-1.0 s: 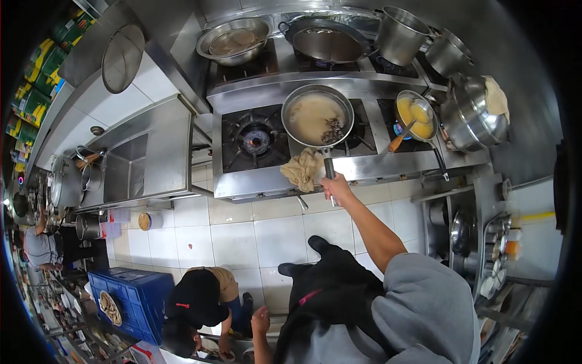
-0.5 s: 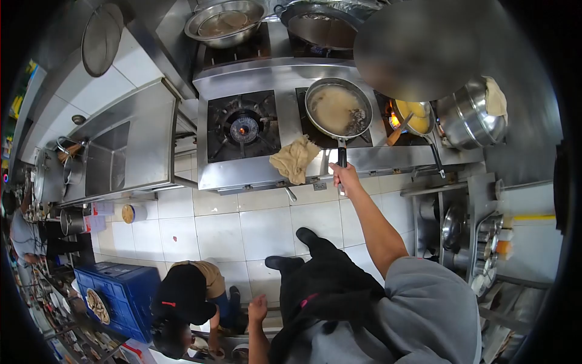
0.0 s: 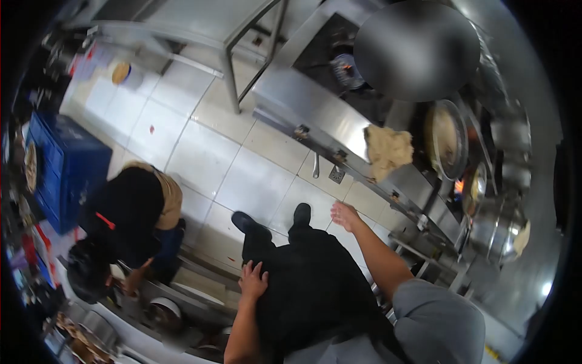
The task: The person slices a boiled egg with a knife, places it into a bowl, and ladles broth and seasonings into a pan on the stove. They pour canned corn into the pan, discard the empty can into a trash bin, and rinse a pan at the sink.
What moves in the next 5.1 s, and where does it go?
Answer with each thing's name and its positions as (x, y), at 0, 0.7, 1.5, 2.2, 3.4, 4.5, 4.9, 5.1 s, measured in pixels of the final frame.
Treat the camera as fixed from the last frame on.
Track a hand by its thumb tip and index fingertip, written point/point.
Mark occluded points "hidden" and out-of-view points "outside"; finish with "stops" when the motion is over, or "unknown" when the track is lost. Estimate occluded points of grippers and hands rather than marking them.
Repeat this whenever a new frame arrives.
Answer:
silver frying pan with metal handle: hidden (298, 141) (101, 62) outside outside outside hidden hidden
left hand: (265, 273)/(259, 263) (262, 273)/(256, 264) (156, 195)/(157, 187) unknown
right hand: (336, 199)/(332, 205) (307, 187)/(315, 190) (165, 167)/(190, 168) outside outside outside outside outside

